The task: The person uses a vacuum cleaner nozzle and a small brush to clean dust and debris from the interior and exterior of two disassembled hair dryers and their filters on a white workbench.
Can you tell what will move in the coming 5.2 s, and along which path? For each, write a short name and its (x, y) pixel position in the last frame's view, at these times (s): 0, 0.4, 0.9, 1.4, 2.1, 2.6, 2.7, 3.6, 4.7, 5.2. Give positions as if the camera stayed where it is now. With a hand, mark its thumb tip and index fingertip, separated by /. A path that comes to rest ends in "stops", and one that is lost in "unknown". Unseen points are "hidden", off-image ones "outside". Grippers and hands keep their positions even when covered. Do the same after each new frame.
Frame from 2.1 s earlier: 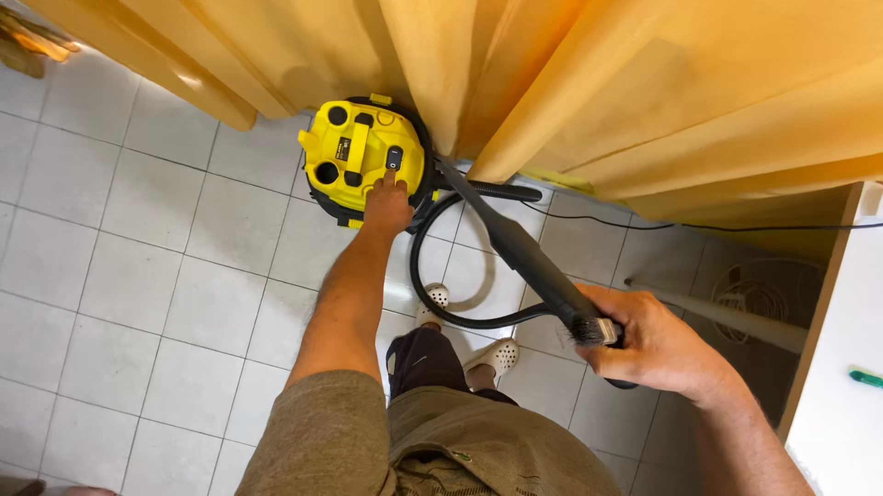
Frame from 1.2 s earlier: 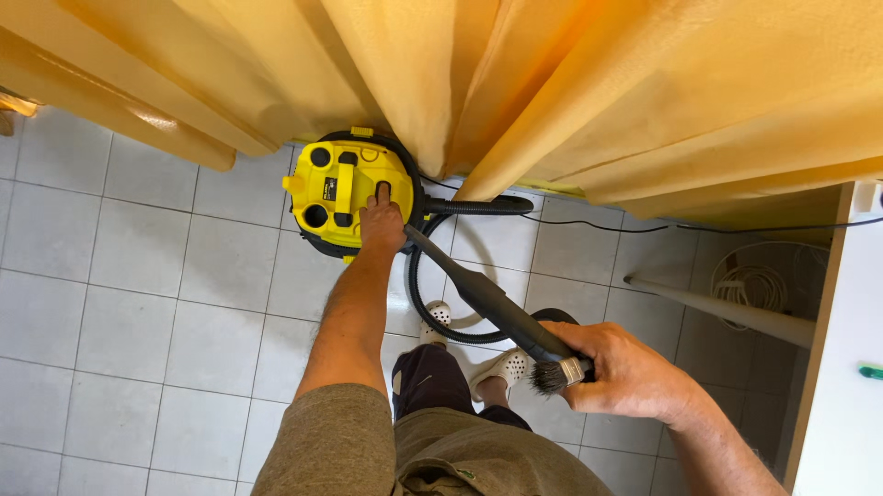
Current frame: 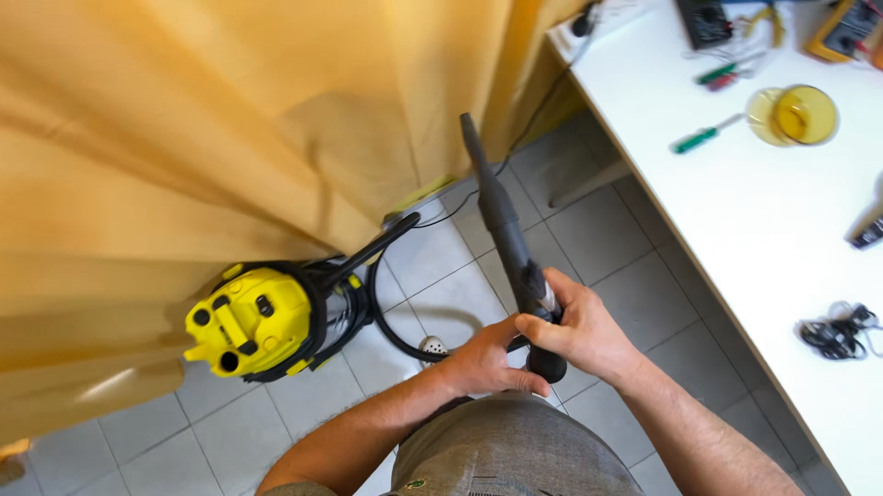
black vacuum hose nozzle: (505, 231) (718, 251) outside outside outside outside outside outside outside outside
small black paintbrush: (546, 296) (768, 338) outside outside outside outside outside outside outside outside
left hand: (549, 393)/(551, 325) (721, 411)/(724, 359) (872, 490)/(827, 443) (856, 400)/(880, 345) outside outside outside outside outside outside
right hand: (525, 324)/(526, 307) (724, 363)/(721, 345) outside outside outside outside outside outside outside outside

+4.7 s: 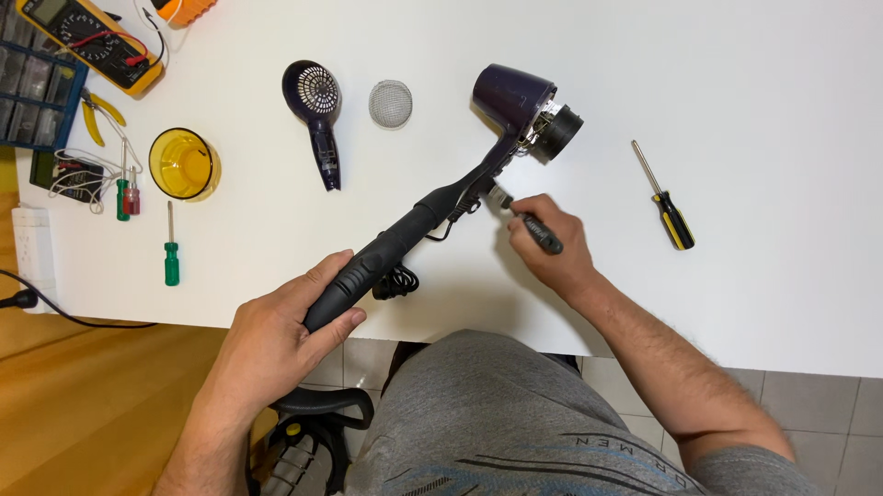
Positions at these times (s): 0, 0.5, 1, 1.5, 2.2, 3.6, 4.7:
black vacuum hose nozzle: (408, 234) (415, 244) (419, 256) (432, 251) (474, 238) (489, 219) (477, 219)
small black paintbrush: (519, 214) (534, 211) (555, 190) (552, 193) (621, 114) (627, 61) (572, 165)
left hand: (356, 323)/(346, 256) (364, 335)/(355, 270) (370, 342)/(363, 283) (386, 344)/(374, 283) (442, 344)/(415, 285) (463, 321)/(434, 263) (456, 317)/(428, 260)
right hand: (515, 224)/(513, 210) (529, 218)/(527, 208) (556, 198)/(553, 189) (548, 200)/(546, 191) (634, 111)/(626, 114) (631, 49)/(643, 53) (572, 174)/(575, 170)

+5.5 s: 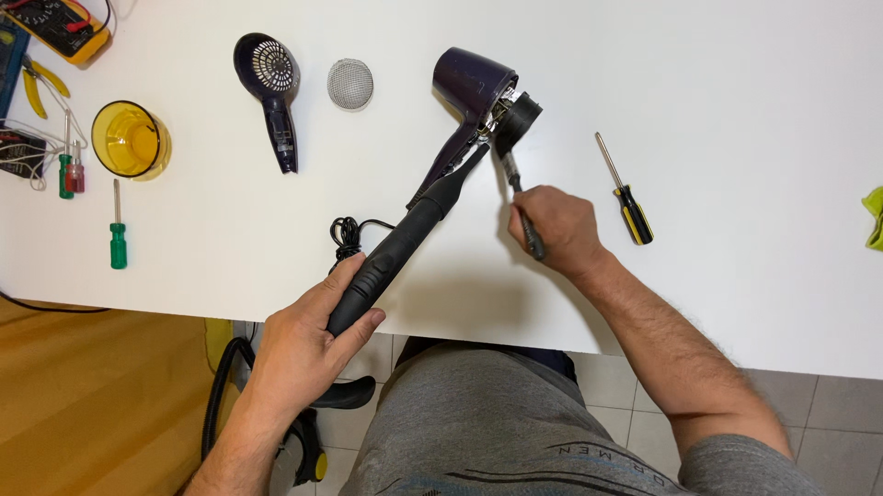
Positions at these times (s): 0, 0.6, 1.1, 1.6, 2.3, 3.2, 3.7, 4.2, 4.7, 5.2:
black vacuum hose nozzle: (414, 231) (425, 223) (430, 225) (431, 249) (433, 272) (524, 265) (524, 258) (517, 247) (505, 258) (497, 264)
small black paintbrush: (519, 193) (532, 180) (528, 185) (544, 185) (584, 177) (593, 149) (602, 143) (601, 60) (591, 99) (571, 110)
left hand: (377, 317)/(359, 260) (385, 316)/(366, 256) (400, 320)/(375, 263) (414, 333)/(385, 282) (417, 366)/(393, 312) (532, 360)/(488, 313) (538, 357)/(490, 311) (533, 350)/(484, 306) (523, 355)/(474, 314) (515, 354)/(468, 315)
right hand: (509, 205)/(519, 207) (530, 189)/(531, 188) (524, 195)/(533, 190) (539, 192)/(546, 188) (588, 182)/(591, 177) (595, 158)/(592, 151) (601, 151)/(600, 143) (615, 40)/(608, 55) (580, 98)/(583, 99) (559, 107)/(568, 113)

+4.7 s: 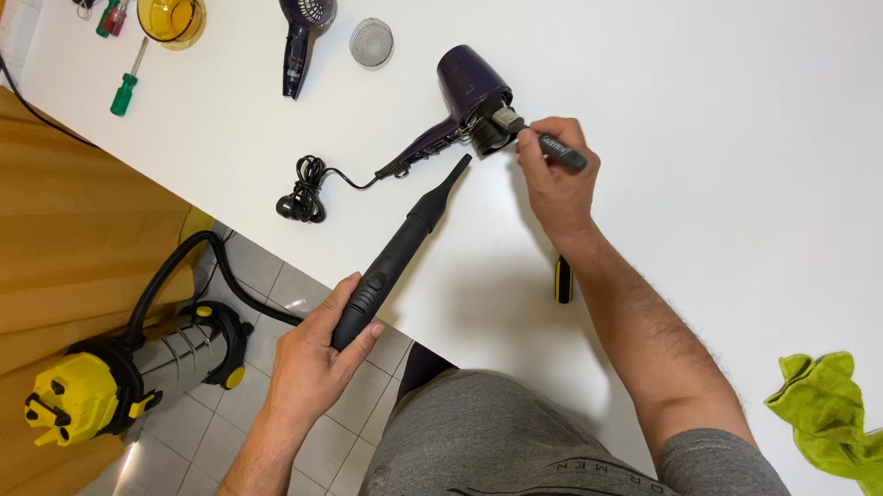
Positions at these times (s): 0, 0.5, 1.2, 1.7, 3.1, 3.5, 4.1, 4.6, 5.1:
black vacuum hose nozzle: (406, 244) (393, 245) (352, 237) (307, 221) (329, 198) (319, 172) (294, 136) (292, 124) (283, 119)
small black paintbrush: (535, 138) (460, 153) (376, 198) (349, 192) (379, 151) (400, 101) (413, 1) (503, 63) outside
left hand: (375, 331)/(357, 279) (367, 326)/(348, 275) (325, 316)/(308, 270) (273, 299)/(259, 251) (282, 271)/(278, 220) (261, 241)/(266, 195) (226, 198)/(239, 150) (223, 184)/(237, 139) (216, 186)/(226, 139)
right hand: (524, 132)/(530, 135) (506, 133)/(514, 143) (453, 186)/(460, 181) (439, 197)/(442, 188) (458, 185)/(461, 183) (512, 134)/(506, 148) (496, 50)/(516, 52) (558, 96)/(569, 91) (434, 75)/(464, 41)

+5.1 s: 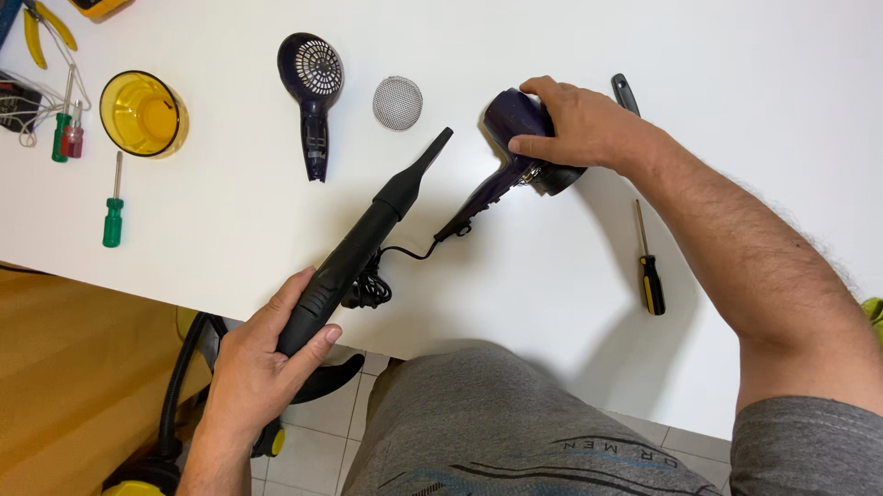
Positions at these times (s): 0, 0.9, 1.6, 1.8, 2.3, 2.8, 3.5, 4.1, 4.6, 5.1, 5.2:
black vacuum hose nozzle: (370, 234) (377, 221) (377, 219) (382, 220) (388, 221) (386, 218) (393, 232) (406, 247) (411, 254) (423, 242) (426, 238)
small black paintbrush: (628, 105) (628, 105) (628, 105) (628, 105) (628, 105) (628, 105) (628, 105) (628, 105) (644, 124) (536, 114) (533, 111)
purple hair dryer body with cord: (524, 142) (542, 167) (555, 187) (550, 180) (542, 146) (540, 140) (535, 138) (542, 154) (548, 158) stops
left hand: (332, 334)/(313, 274) (351, 322)/(333, 287) (342, 325)/(325, 290) (342, 329)/(326, 291) (347, 330)/(331, 290) (347, 324)/(333, 285) (349, 336)/(339, 297) (358, 349)/(347, 304) (361, 353)/(355, 308) (376, 327)/(370, 288) (377, 324)/(372, 287)
right hand: (516, 143)/(525, 93) (585, 178)/(536, 115) (577, 155)/(544, 144) (571, 139)/(543, 145) (557, 94)/(563, 146) (551, 84)/(569, 135) (523, 151)/(546, 110) (530, 173)/(554, 110) (656, 121)/(655, 98) (589, 109)/(585, 110) (594, 104)/(589, 105)

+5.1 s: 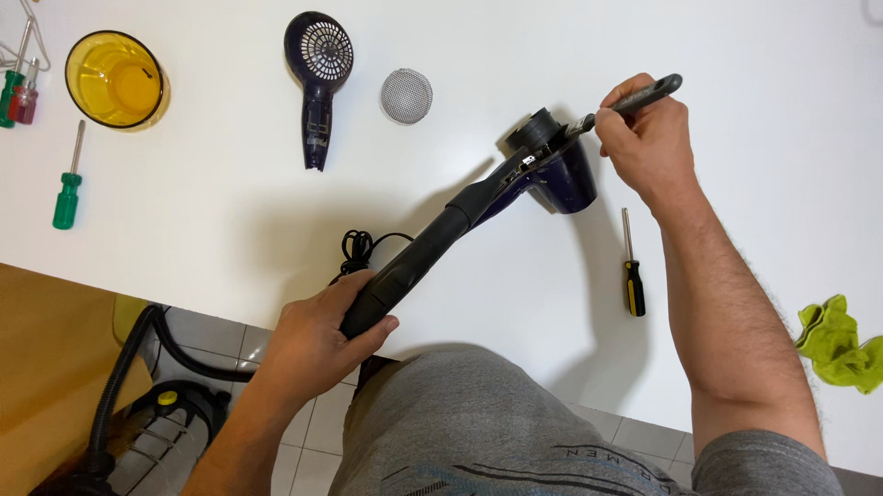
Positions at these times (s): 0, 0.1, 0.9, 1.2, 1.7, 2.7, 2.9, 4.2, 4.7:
black vacuum hose nozzle: (439, 237) (442, 233) (435, 224) (432, 222) (413, 209) (471, 166) (467, 159) (438, 142) (438, 150)
small black paintbrush: (610, 112) (610, 108) (560, 173) (572, 170) (587, 168) (593, 151) (585, 154) (560, 182) (562, 181)
left hand: (390, 322)/(379, 283) (391, 320)/(382, 281) (383, 308)/(374, 269) (377, 302)/(367, 262) (354, 282)/(354, 239) (422, 225)/(394, 224) (416, 216)/(387, 218) (389, 191)/(352, 188) (376, 186)/(371, 175)
right hand: (610, 118)/(605, 118) (615, 113)/(609, 114) (556, 173)/(559, 170) (567, 171)/(573, 162) (588, 165)/(593, 162) (586, 148)/(593, 156) (582, 150)/(587, 157) (556, 181)/(561, 181) (566, 179)/(571, 177)

